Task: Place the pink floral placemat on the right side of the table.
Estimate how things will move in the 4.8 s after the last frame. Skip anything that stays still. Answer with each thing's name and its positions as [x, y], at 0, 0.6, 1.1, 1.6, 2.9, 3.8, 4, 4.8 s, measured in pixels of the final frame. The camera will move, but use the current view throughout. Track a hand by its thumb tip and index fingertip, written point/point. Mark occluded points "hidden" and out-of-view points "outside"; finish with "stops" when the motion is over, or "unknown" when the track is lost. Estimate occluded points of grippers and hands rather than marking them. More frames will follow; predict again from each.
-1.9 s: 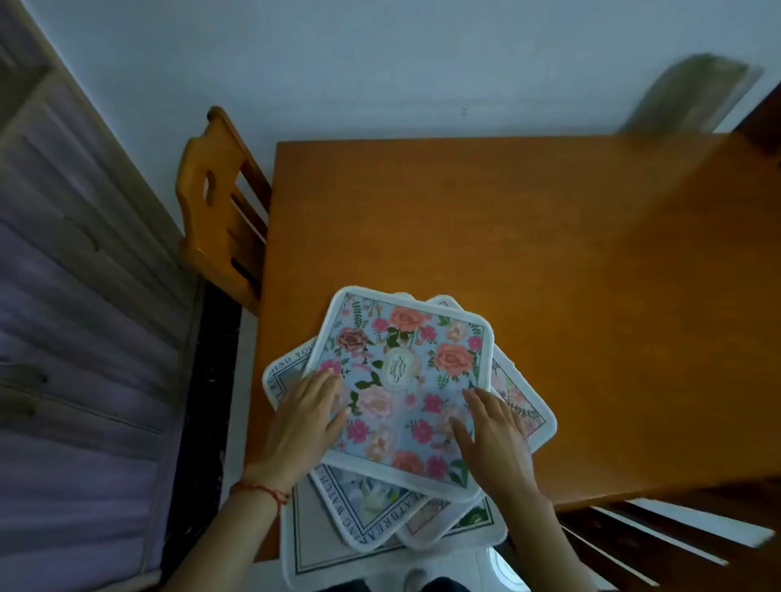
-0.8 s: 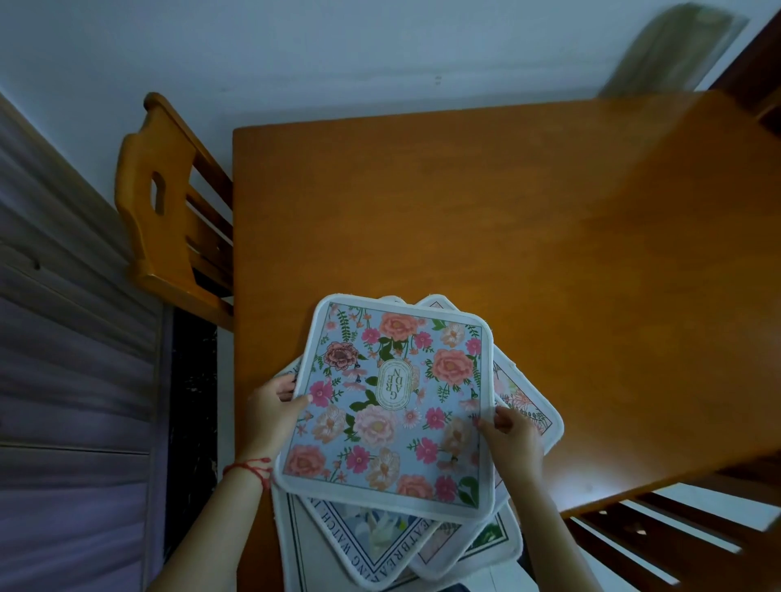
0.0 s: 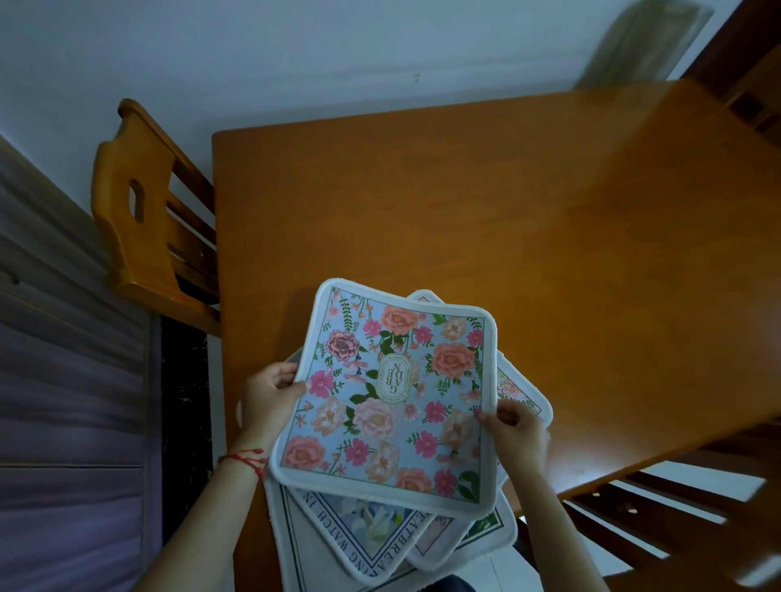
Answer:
light blue placemat with pink flowers: [390, 393] [406, 420] [388, 536] outside outside outside outside outside
left hand: [309, 382]/[310, 373] [317, 400]/[316, 391] [278, 527]/[274, 504] outside/[259, 577] outside outside outside outside
right hand: [482, 409]/[485, 406] [504, 438]/[509, 433] [501, 539]/[508, 530] outside outside outside outside outside

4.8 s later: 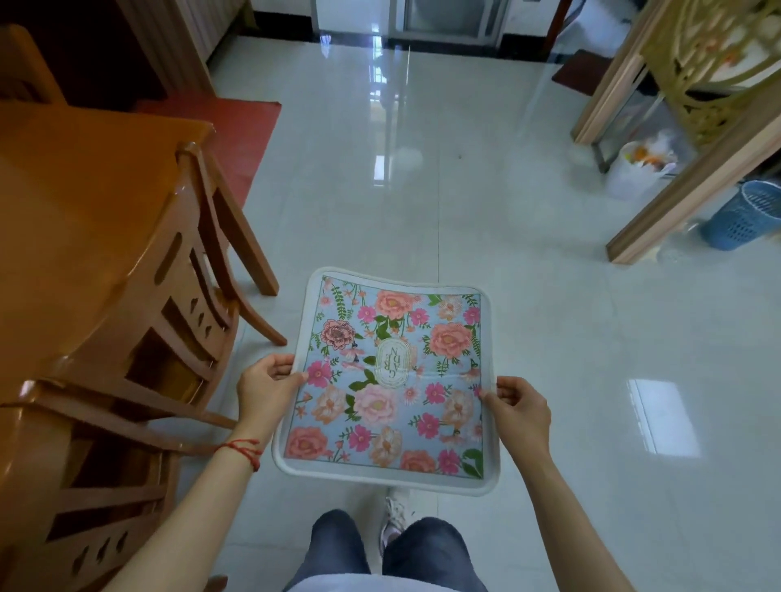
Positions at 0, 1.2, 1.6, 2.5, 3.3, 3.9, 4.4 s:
light blue placemat with pink flowers: [390, 376] [319, 173] [291, 139] [135, 156] [5, 213] [5, 237] [15, 250]
left hand: [307, 371]/[301, 363] [251, 186]/[244, 175] [224, 165]/[217, 152] [69, 209]/[49, 202] outside outside outside
right hand: [481, 385]/[490, 380] [391, 164]/[395, 161] [357, 120]/[358, 116] [197, 114]/[195, 106] [64, 156]/[64, 152] [55, 185]/[58, 182] [62, 195]/[64, 194]

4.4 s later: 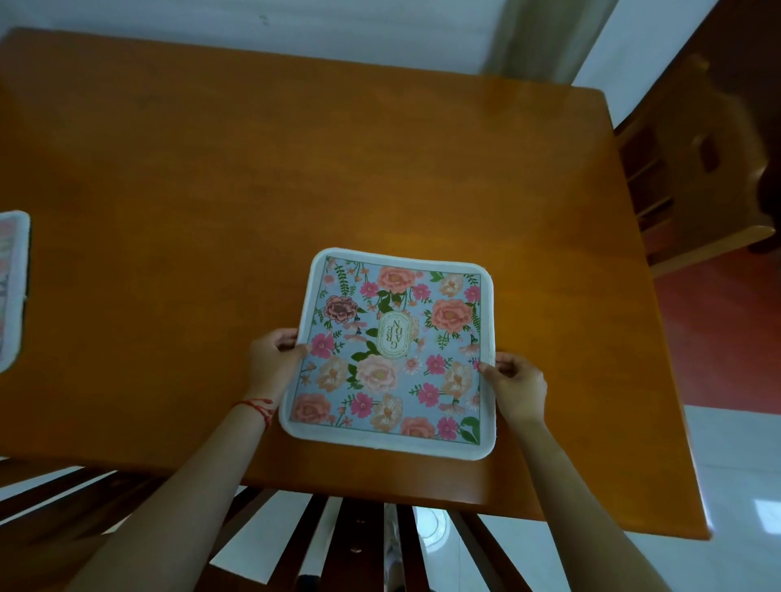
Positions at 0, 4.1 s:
left hand: [311, 343]/[306, 333] [318, 368]/[302, 344]
right hand: [482, 363]/[488, 358] [484, 350]/[483, 343]

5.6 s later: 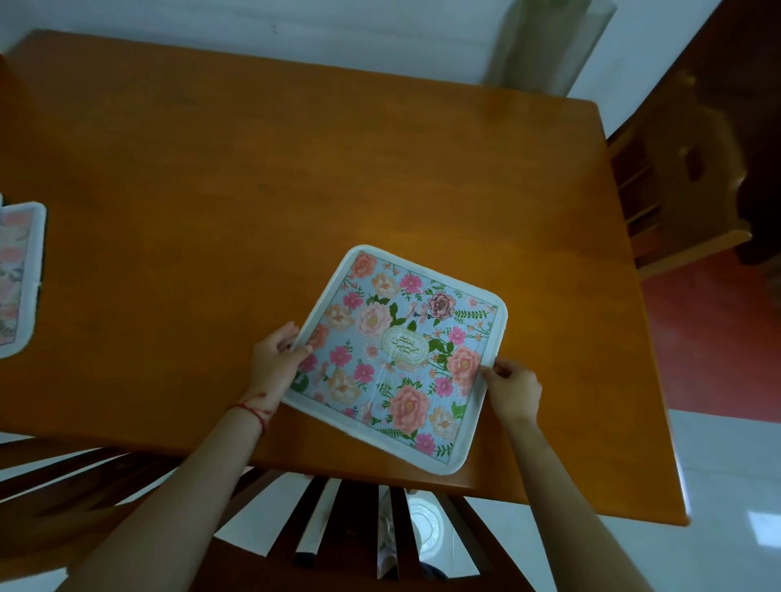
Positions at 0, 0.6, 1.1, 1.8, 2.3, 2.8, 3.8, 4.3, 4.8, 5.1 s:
light blue placemat with pink flowers: [395, 353] [397, 350] [392, 350] [386, 350] [383, 351] [385, 352] [382, 341] stops
left hand: [314, 345]/[293, 322] [300, 353]/[280, 331] unknown
right hand: [487, 365]/[486, 362] [507, 347]/[511, 346] unknown

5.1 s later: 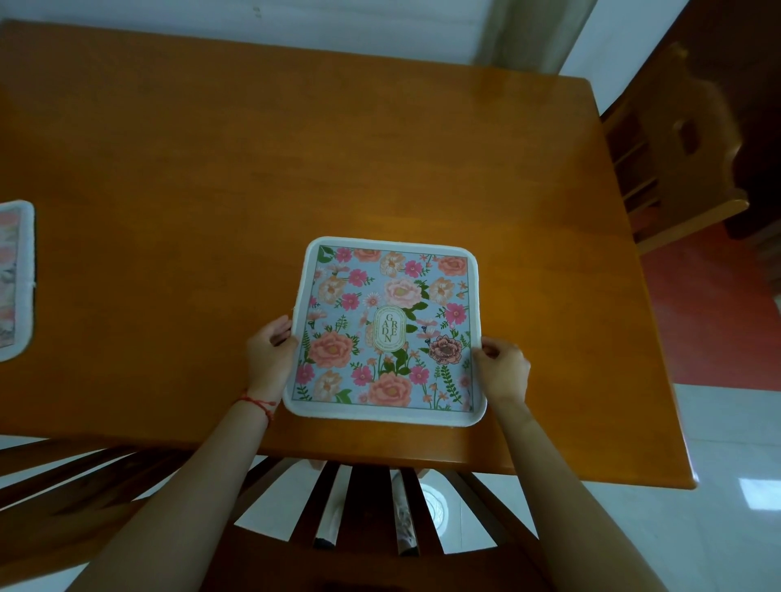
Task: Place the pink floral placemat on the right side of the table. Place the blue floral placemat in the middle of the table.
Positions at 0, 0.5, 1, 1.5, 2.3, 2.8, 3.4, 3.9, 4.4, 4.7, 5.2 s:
left hand: [296, 335]/[285, 318] [321, 341]/[322, 319] [313, 382]/[306, 349] [289, 466]/[275, 419] outside outside outside outside outside outside outside
right hand: [478, 346]/[471, 342] [455, 348]/[466, 332] [415, 377]/[430, 349] [386, 455]/[398, 415] outside outside outside outside outside outside outside

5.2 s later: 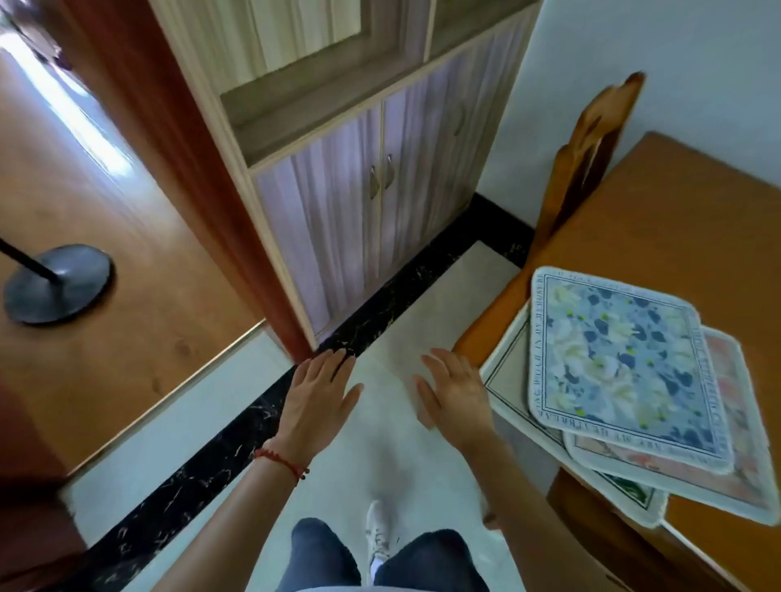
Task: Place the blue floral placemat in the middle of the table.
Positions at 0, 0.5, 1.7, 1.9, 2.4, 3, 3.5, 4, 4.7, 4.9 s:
blue floral placemat with lettered border: [622, 363] [622, 363] [622, 363] [622, 363] [609, 351] [608, 356] [605, 353] [580, 387] [444, 497] [398, 532]
left hand: [360, 369]/[348, 371] [455, 302]/[438, 307] [591, 292]/[571, 288] [609, 298]/[594, 291] [613, 280]/[621, 274] [606, 284]/[612, 285] [617, 286]/[623, 286] [611, 322]/[621, 323] [530, 449]/[542, 457] [498, 504]/[511, 516]
right hand: [418, 364]/[423, 362] [525, 335]/[521, 346] [627, 408]/[623, 424] [625, 414]/[627, 429] [627, 423]/[648, 446] [636, 431]/[638, 443] [620, 428]/[621, 435] [564, 469]/[567, 466] [355, 568]/[351, 577] [290, 580]/[283, 590]

